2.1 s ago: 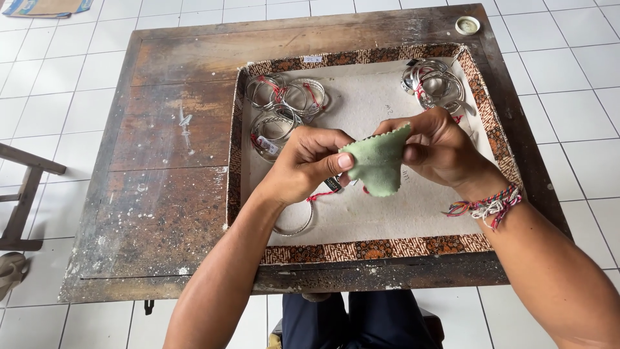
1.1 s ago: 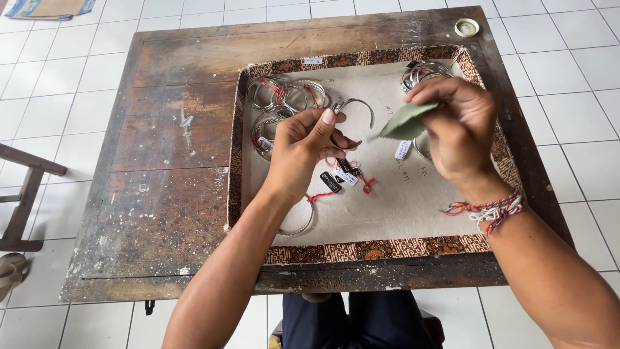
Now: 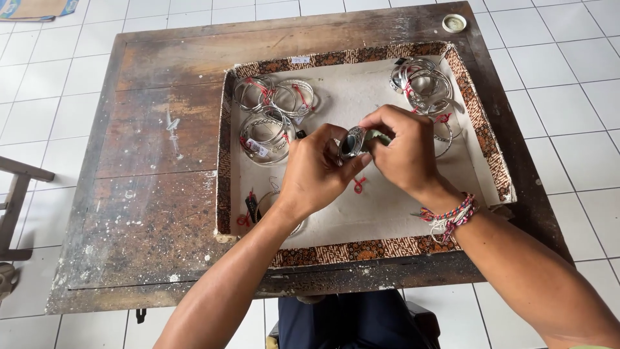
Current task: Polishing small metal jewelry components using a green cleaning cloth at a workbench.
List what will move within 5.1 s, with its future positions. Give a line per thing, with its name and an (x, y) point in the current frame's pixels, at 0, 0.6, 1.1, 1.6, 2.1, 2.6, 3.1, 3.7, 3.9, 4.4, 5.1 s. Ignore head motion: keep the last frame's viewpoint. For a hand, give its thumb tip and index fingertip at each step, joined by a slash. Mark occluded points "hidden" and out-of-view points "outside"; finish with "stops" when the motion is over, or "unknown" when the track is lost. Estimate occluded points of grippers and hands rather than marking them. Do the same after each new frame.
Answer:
green polishing cloth: (376, 139) (372, 141) (366, 145) (364, 142) (369, 143) (364, 144) stops
ornate silver cuff bracelet: (353, 142) (349, 145) (344, 148) (342, 144) (343, 146) (349, 150) (347, 147) (341, 136) (344, 140) (347, 144) (346, 138)
left hand: (365, 163)/(351, 145) (358, 159)/(342, 152) (359, 159)/(340, 151) (358, 153)/(341, 148) (360, 156)/(343, 150) (358, 160)/(344, 159) (358, 159)/(345, 158) (352, 149)/(336, 140) (355, 152)/(340, 142) (357, 157)/(345, 154) (361, 151)/(342, 145)
right hand: (370, 134)/(362, 127) (364, 138)/(350, 130) (363, 150)/(344, 130) (366, 144)/(346, 117) (359, 136)/(360, 140) (362, 141)/(361, 139) (367, 133)/(357, 133) (361, 140)/(357, 132) (357, 140)/(351, 138) (368, 129)/(368, 131) (364, 147)/(359, 138)

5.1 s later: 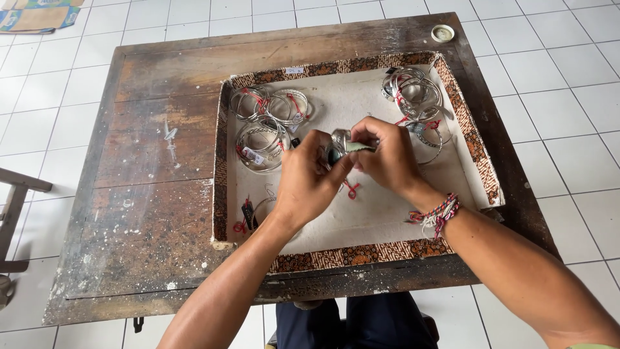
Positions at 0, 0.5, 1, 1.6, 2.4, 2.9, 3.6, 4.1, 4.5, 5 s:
green polishing cloth: (357, 146) (364, 147) (363, 141) (360, 146) (344, 164) (341, 171) (342, 172) (363, 153) (368, 144) (363, 134)
ornate silver cuff bracelet: (338, 145) (333, 146) (340, 150) (338, 153) (326, 137) (325, 145) (329, 147) (338, 148) (342, 151) (329, 135)
left hand: (352, 158)/(334, 152) (350, 155)/(331, 150) (353, 162)/(341, 153) (348, 160)/(340, 161) (335, 140)/(323, 145) (326, 136)/(319, 158) (326, 133)/(326, 152) (346, 149)/(336, 167) (355, 161)/(343, 148) (336, 145)/(322, 133)
right hand: (356, 154)/(351, 145) (344, 140)/(339, 143) (357, 136)/(357, 133) (360, 144)/(348, 143) (342, 164)/(339, 156) (326, 173)/(330, 174) (333, 170)/(333, 172) (347, 146)/(348, 147) (354, 142)/(355, 143) (361, 136)/(370, 126)

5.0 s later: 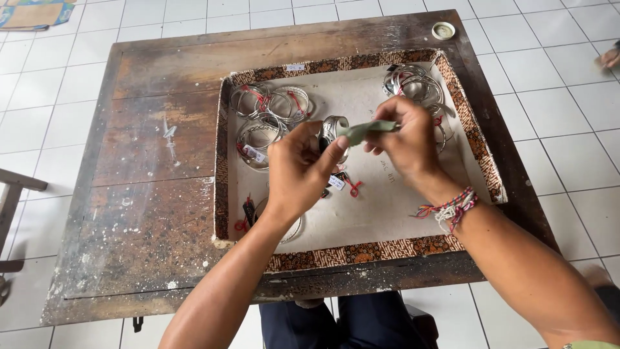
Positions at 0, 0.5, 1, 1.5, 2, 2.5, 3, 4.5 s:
green polishing cloth: (366, 131) (358, 125) (348, 143) (346, 132) (343, 125) (343, 127) (354, 131) (332, 163)
ornate silver cuff bracelet: (333, 132) (345, 140) (340, 146) (344, 148) (345, 148) (348, 148) (310, 121) (323, 130)
left hand: (340, 142)/(326, 130) (352, 144)/(345, 142) (355, 147)/(347, 155) (358, 157)/(343, 142) (359, 158)/(347, 142) (359, 161)/(347, 137) (317, 120)/(315, 116) (315, 121)/(324, 137)
right hand: (365, 133)/(374, 123) (365, 131)/(356, 118) (357, 144)/(348, 133) (356, 132)/(348, 128) (358, 128)/(353, 126) (363, 131)/(355, 121) (357, 130)/(354, 122) (333, 164)/(329, 154)

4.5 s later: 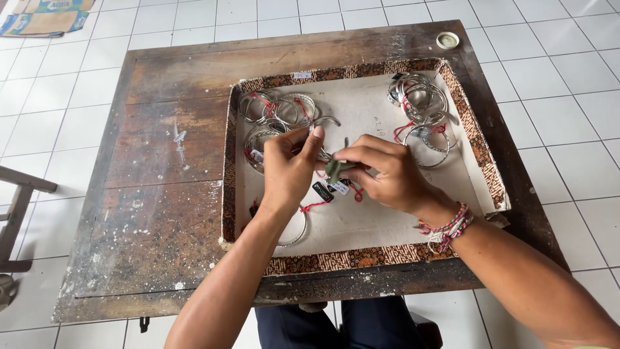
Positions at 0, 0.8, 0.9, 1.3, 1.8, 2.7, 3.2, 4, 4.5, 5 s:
green polishing cloth: (336, 170) (347, 173) (349, 172) (371, 138) (432, 97) (381, 126) (376, 129) (385, 106) (355, 144) (371, 172)
ornate silver cuff bracelet: (327, 138) (334, 149) (334, 150) (363, 116) (432, 93) stops
flat slotted silver cuff bracelet: hidden hidden hidden hidden hidden hidden (282, 128) (338, 136) (345, 157) (347, 167)
left hand: (320, 129)/(329, 144) (325, 133)/(329, 138) (327, 131)/(332, 138) (328, 130)/(315, 111) (340, 154)/(332, 139) (300, 157)/(295, 153) (281, 145)/(274, 137) (341, 144)/(339, 142) (355, 163)/(356, 157) (361, 175)/(355, 172)
right hand: (337, 170)/(333, 160) (346, 164)/(344, 163) (346, 161)/(343, 162) (369, 130)/(368, 130) (437, 101)/(429, 89) (383, 113)/(384, 117) (387, 119)/(384, 106) (392, 119)/(387, 101) (369, 153)/(364, 142) (368, 166)/(368, 160)

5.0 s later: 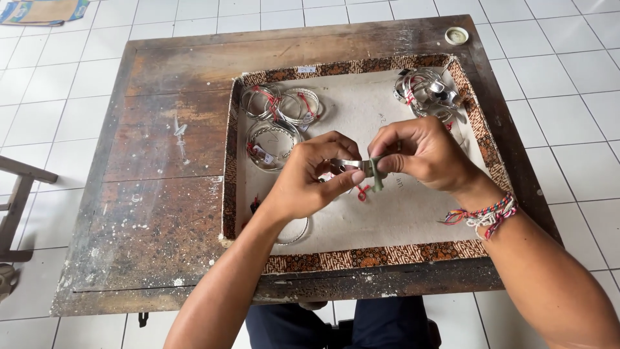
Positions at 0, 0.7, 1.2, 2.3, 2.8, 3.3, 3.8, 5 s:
green polishing cloth: (375, 173) (373, 191) (374, 187) (407, 201) (373, 187) (378, 175) (378, 174) (388, 175)
flat slotted silver cuff bracelet: (351, 167) (353, 180) (354, 177) (379, 196) (352, 176) (359, 162) (358, 162) (369, 165)
left hand: (365, 176)/(359, 172) (368, 189)/(363, 189) (370, 184)/(366, 188) (369, 201)/(362, 211) (366, 183)/(365, 188) (366, 171)/(362, 161) (361, 167)/(361, 164) (360, 169)/(359, 183)
right hand: (372, 166)/(372, 160) (363, 179)/(362, 183) (363, 177)/(366, 179) (398, 192)/(400, 190) (362, 175)/(367, 181) (371, 162)/(375, 168) (374, 160)/(377, 168) (381, 161)/(378, 163)

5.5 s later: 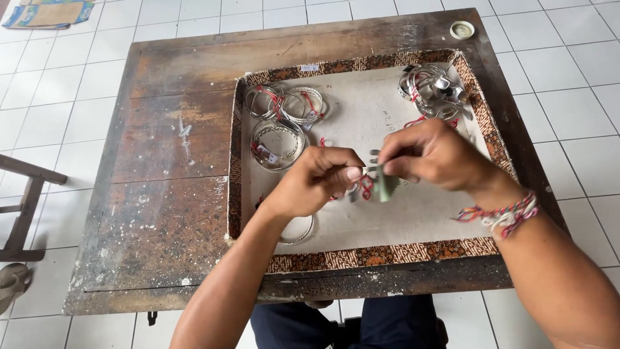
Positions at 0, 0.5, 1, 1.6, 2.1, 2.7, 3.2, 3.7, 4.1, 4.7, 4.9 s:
green polishing cloth: (386, 184) (373, 181) (381, 175) (377, 177) (382, 173) (374, 180) (375, 181) (375, 177) stops
flat slotted silver cuff bracelet: (369, 169) (359, 163) (367, 168) (362, 168) (365, 166) (356, 166) (354, 166) (355, 163) (364, 166) (360, 163) (365, 167)
left hand: (360, 173)/(358, 188) (358, 168)/(360, 179) (359, 167)/(360, 177) (362, 171)/(362, 175) (359, 164)/(361, 170) (361, 167)/(361, 171) (365, 170)/(365, 173) (363, 164)/(364, 168) (362, 162)/(361, 169) (362, 162)/(361, 169) (359, 161)/(358, 173)
right hand: (379, 170)/(380, 174) (364, 170)/(363, 174) (375, 164)/(373, 167) (369, 169)/(367, 171) (372, 161)/(373, 165) (364, 165)/(366, 169) stops

